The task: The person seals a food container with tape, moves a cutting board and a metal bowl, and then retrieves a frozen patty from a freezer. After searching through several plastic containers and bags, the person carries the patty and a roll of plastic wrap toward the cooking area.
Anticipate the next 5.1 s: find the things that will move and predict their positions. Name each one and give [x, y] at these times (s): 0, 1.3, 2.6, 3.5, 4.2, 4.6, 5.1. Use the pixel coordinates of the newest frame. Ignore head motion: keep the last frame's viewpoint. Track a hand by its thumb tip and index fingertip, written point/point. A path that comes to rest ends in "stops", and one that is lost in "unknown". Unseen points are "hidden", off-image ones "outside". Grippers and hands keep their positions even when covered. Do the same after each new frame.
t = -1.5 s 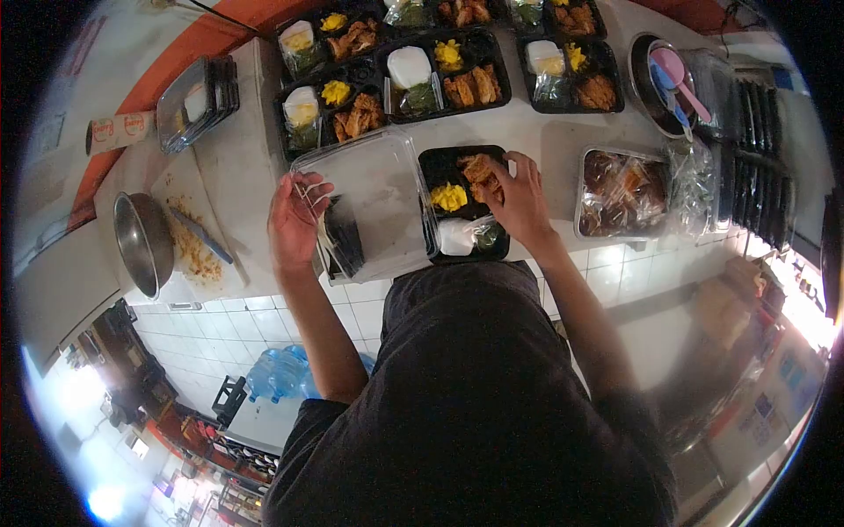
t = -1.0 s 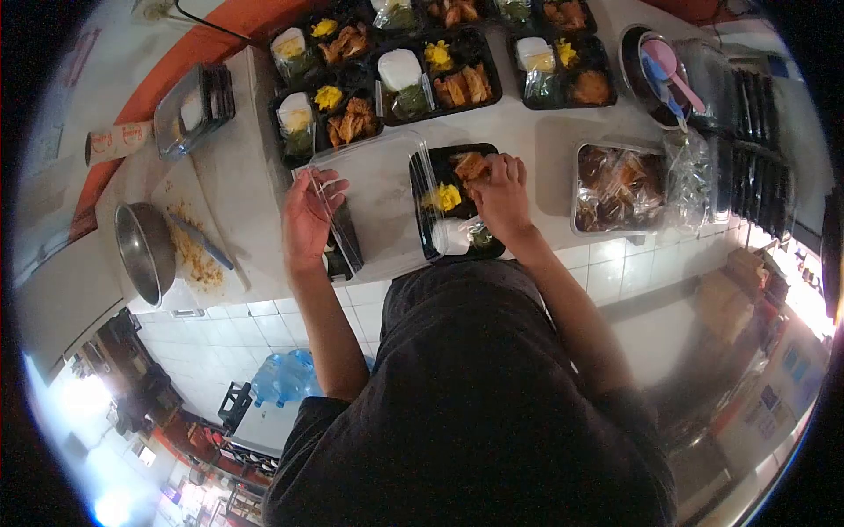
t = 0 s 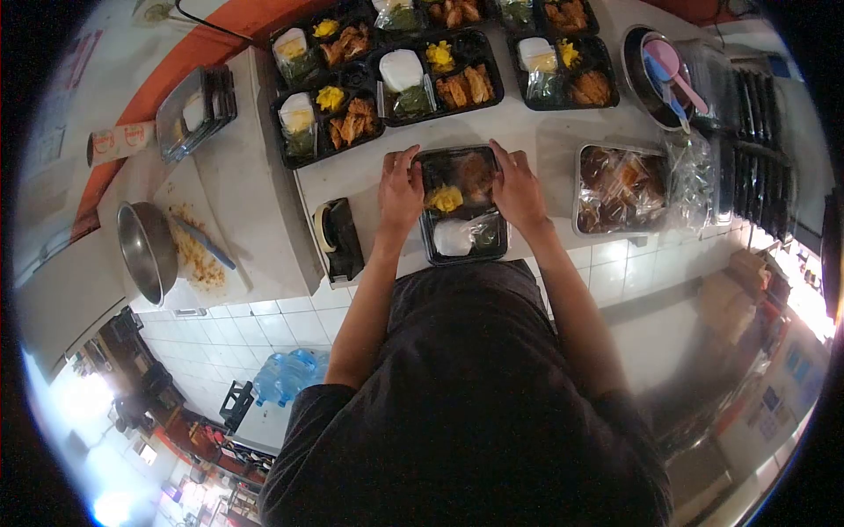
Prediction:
left hand: [417, 159]/[417, 147] [435, 255]/[416, 214] [430, 185]/[429, 138] [424, 163]/[422, 154] [421, 163]/[423, 161] [422, 160]/[423, 159] [421, 152]/[432, 140]
right hand: [503, 170]/[498, 138] [505, 260]/[505, 233] [508, 176]/[509, 136] [488, 151]/[489, 142] [485, 148]/[486, 154] [483, 131]/[485, 137] [492, 121]/[496, 121]

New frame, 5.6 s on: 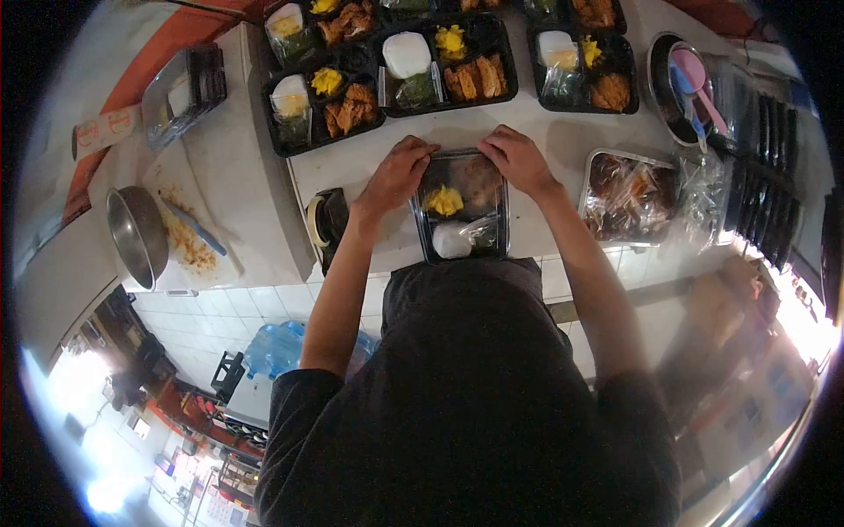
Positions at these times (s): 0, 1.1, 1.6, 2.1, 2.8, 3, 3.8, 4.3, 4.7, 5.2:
black meal tray with rice and chicken: [462, 204] [459, 205] [422, 279] [234, 315] [170, 329] [169, 340] [158, 376] [156, 426] [154, 431] [172, 453]
clear plastic lid: [462, 203] [459, 203] [421, 277] [232, 314] [166, 328] [166, 339] [155, 375] [153, 425] [151, 430] [169, 452]
black tape dispenser: [327, 227] [327, 227] [327, 227] [327, 227] [330, 236] [327, 247] [268, 376] stops
left hand: [426, 154]/[434, 140] [433, 195]/[415, 173] [389, 284]/[391, 257] [218, 342]/[224, 317] [153, 344]/[153, 324] [154, 350]/[153, 332] [141, 359]/[140, 352] [137, 389]/[136, 376] [137, 395]/[136, 383] [148, 411]/[146, 402]
right hand: [483, 144]/[485, 140] [504, 230]/[503, 185] [491, 312]/[487, 235] [348, 297]/[358, 257] [333, 270]/[346, 258] [331, 272]/[342, 269] [271, 376]/[270, 371] [196, 444]/[203, 434] [191, 440]/[203, 429] [203, 440]/[204, 425]

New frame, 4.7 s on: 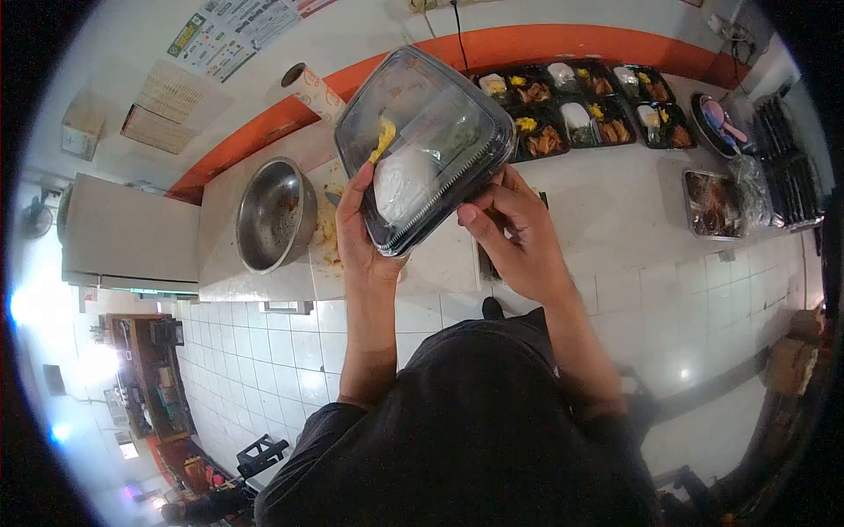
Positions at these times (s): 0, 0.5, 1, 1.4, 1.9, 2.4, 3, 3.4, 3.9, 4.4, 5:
black meal tray with rice and chicken: [422, 148] [446, 164] [409, 212] [385, 219] [382, 216] [406, 220] [421, 234] [423, 238] [422, 237] [391, 246] [382, 244]
clear plastic lid: [419, 144] [444, 157] [407, 210] [373, 215] [370, 209] [392, 214] [411, 230] [408, 234] [406, 231] [375, 242] [368, 239]
left hand: [362, 164]/[388, 145] [374, 177]/[400, 155] [353, 227]/[373, 214] [320, 234]/[353, 210] [326, 231]/[352, 208] [338, 227]/[382, 213] [364, 247]/[396, 219] [353, 242]/[400, 228] [363, 246]/[396, 215] [323, 254]/[367, 239] [321, 254]/[362, 240]
right hand: [457, 209]/[474, 217] [463, 231]/[481, 212] [544, 233]/[551, 233] [542, 238]/[540, 245] [535, 262]/[539, 266] [525, 270]/[525, 266] [471, 306]/[488, 303] [471, 310]/[506, 299] [494, 292]/[516, 269] [520, 253]/[526, 248] [538, 258]/[535, 261]

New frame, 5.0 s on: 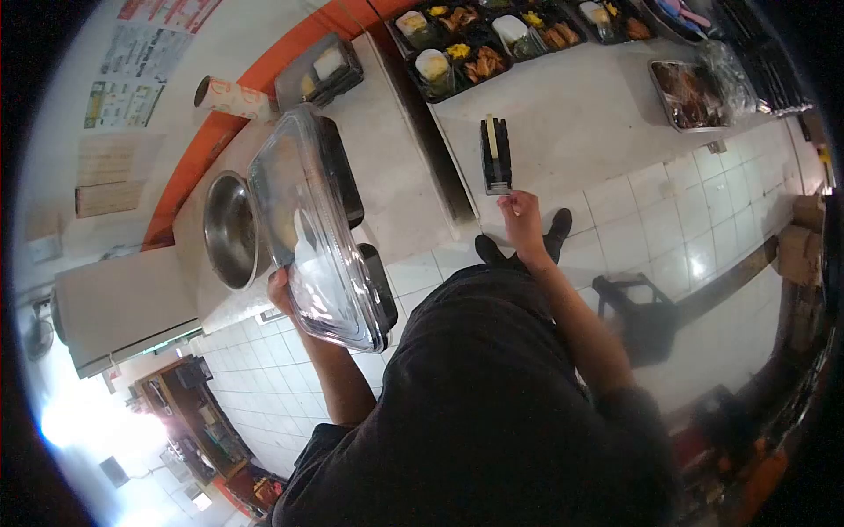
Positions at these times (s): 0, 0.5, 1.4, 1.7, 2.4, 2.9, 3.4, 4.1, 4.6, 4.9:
black meal tray with rice and chicken: [327, 231] [326, 244] [361, 244] [361, 240] [342, 197] [293, 171] [297, 177] [272, 192] [309, 183] [329, 186]
clear plastic lid: [310, 231] [304, 247] [344, 253] [345, 249] [342, 197] [286, 170] [266, 177] [245, 195] [291, 182] [316, 184]
left hand: [268, 265]/[306, 233] [262, 269]/[298, 224] [300, 256]/[345, 209] [300, 251]/[348, 206] [228, 274]/[271, 191] [248, 227]/[259, 180] [236, 235]/[254, 160] [232, 243]/[253, 171] [248, 254]/[264, 170] [256, 259]/[279, 177]
right hand: [506, 191]/[504, 195] [481, 208]/[482, 206] [363, 226]/[395, 210] [364, 223]/[384, 173] [414, 178]/[413, 130] [462, 153]/[479, 132] [493, 170]/[497, 177] [506, 201]/[511, 201] [379, 315]/[386, 298] [371, 317]/[401, 297]

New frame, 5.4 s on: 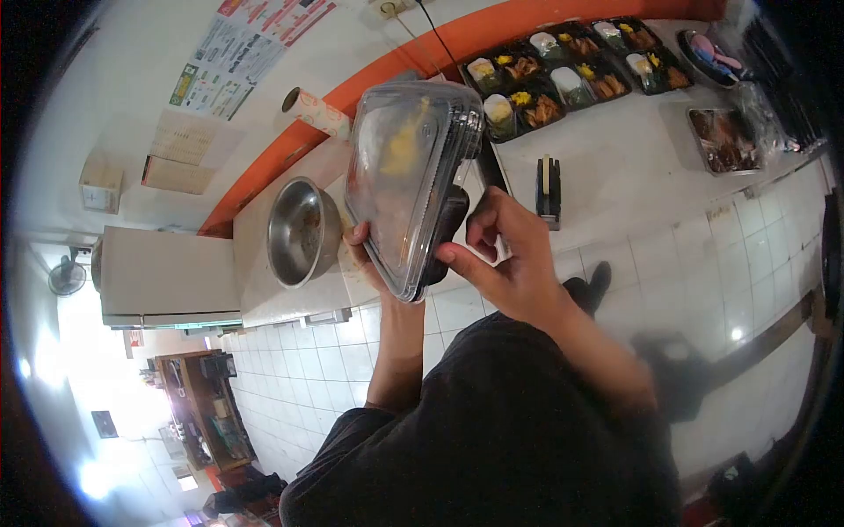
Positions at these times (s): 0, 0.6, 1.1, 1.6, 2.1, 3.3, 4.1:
black meal tray with rice and chicken: [418, 187] [407, 187] [383, 201] [382, 207] [343, 215] [434, 216] [411, 313]
clear plastic lid: [404, 184] [405, 186] [384, 201] [381, 207] [318, 217] [404, 225] [387, 337]
left hand: [346, 225]/[376, 168] [358, 229]/[370, 193] [359, 256]/[366, 211] [342, 257]/[348, 217] [310, 242]/[333, 202] [387, 264]/[417, 203] [335, 316]/[365, 289]
right hand: [440, 252]/[474, 239] [545, 218]/[564, 209] [536, 214]/[549, 204] [549, 211]/[550, 215] [560, 231]/[563, 229] [472, 234]/[505, 222] [540, 207]/[544, 210]

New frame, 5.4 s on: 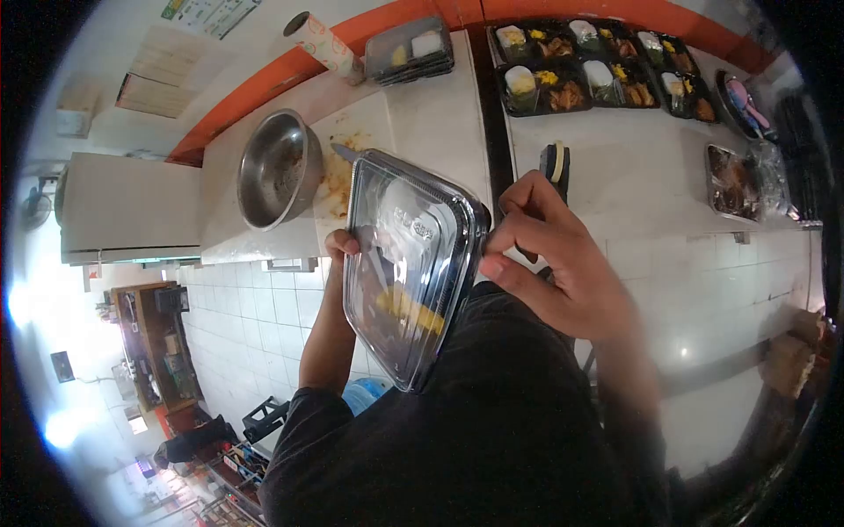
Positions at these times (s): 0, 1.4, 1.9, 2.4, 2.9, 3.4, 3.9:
black meal tray with rice and chicken: [414, 263] [674, 174] [672, 165] stops
clear plastic lid: [405, 265] [673, 175] [672, 161] stops
stack of lidded meal containers: [409, 51] [409, 51] [409, 51] [408, 49] [410, 50] [442, 38] [683, 150]
left hand: [345, 230]/[376, 202] [656, 161]/[647, 155] [467, 84]/[464, 81] [361, 52]/[363, 53] [370, 38]/[384, 46] [394, 11]/[400, 24] [695, 100]/[684, 111]
right hand: [483, 272]/[496, 258] [694, 187]/[698, 179] [659, 109]/[655, 103] [441, 22]/[447, 32] [433, 19]/[428, 38] [483, 16]/[501, 46] [709, 173]/[697, 179]

